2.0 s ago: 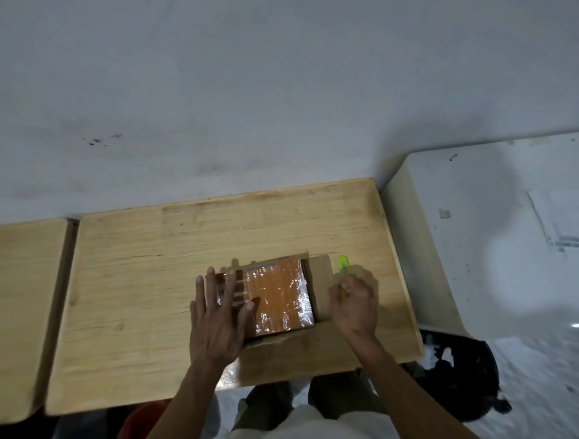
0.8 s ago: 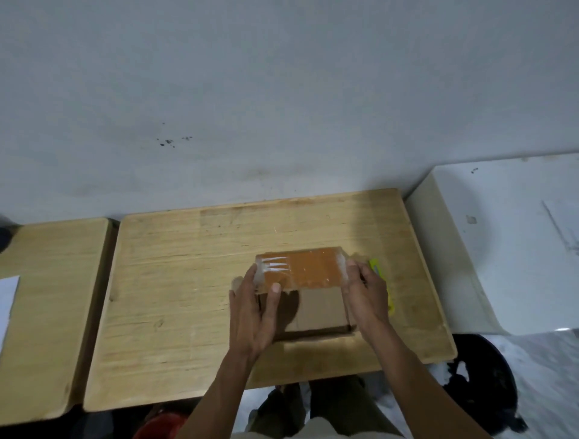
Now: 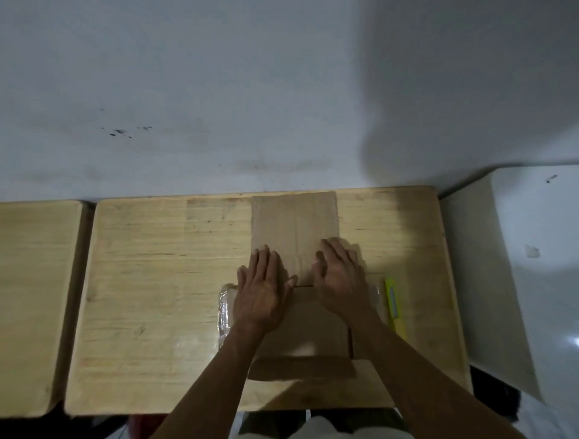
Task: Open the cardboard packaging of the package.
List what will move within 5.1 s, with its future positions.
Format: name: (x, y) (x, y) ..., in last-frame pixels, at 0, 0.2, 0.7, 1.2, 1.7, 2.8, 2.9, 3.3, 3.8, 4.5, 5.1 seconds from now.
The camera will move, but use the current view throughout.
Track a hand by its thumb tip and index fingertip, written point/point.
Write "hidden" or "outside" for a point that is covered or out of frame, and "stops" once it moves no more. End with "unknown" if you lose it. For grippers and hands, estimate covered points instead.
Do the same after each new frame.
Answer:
taped brown cardboard packaging: (299, 294) (299, 297) (295, 313) (285, 306) (285, 313) (283, 289) (283, 289) (284, 290) (280, 298) (282, 291) (284, 281)
left hand: (293, 277)/(271, 247) (293, 281)/(274, 250) (286, 369)/(272, 319) (269, 373)/(250, 329) (264, 373)/(245, 333) (261, 334)/(213, 307) (261, 334)/(212, 307) (261, 333)/(208, 304) (255, 339)/(205, 302) (244, 310)/(223, 292) (263, 293)/(232, 259)
right hand: (318, 259)/(324, 243) (316, 265)/(322, 244) (318, 358)/(327, 323) (295, 368)/(309, 331) (300, 377)/(309, 338) (305, 329)/(343, 303) (305, 329)/(346, 304) (308, 327)/(356, 300) (307, 333)/(342, 305) (321, 301)/(326, 284) (313, 277)/(333, 254)

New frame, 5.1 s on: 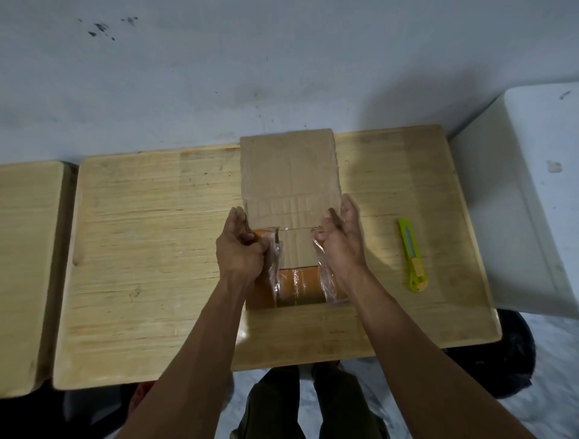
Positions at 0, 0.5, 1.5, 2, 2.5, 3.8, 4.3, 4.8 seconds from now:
taped brown cardboard packaging: (292, 224) (293, 222) (301, 266) (302, 274) (304, 284) (298, 276) (299, 279) (306, 283)
left hand: (270, 240)/(233, 210) (258, 232)/(233, 210) (246, 222)/(262, 239) (266, 259)/(267, 246) (273, 245)/(266, 233) (286, 274)/(270, 244) (286, 273)/(271, 245) (291, 261)/(267, 241)
right hand: (323, 214)/(344, 190) (336, 210)/(347, 195) (346, 216)/(324, 230) (327, 246)/(319, 232) (320, 257)/(320, 228) (308, 266)/(324, 234) (308, 266)/(324, 234) (320, 272)/(343, 244)

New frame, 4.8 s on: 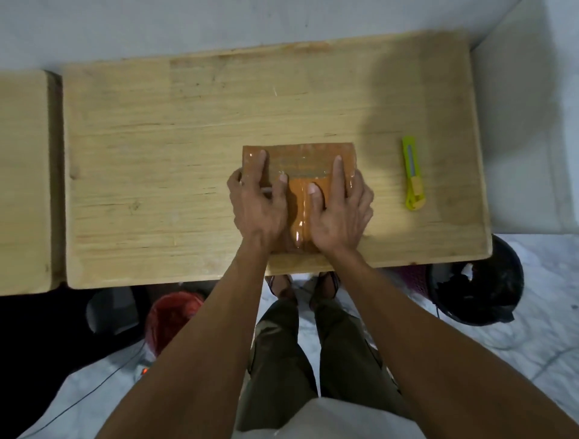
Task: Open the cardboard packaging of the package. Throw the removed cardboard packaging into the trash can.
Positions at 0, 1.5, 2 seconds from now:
taped brown cardboard packaging: (300, 196) (543, 418) outside
left hand: (285, 173)/(262, 155) (566, 413)/(578, 370) outside
right hand: (314, 184)/(340, 159) outside outside

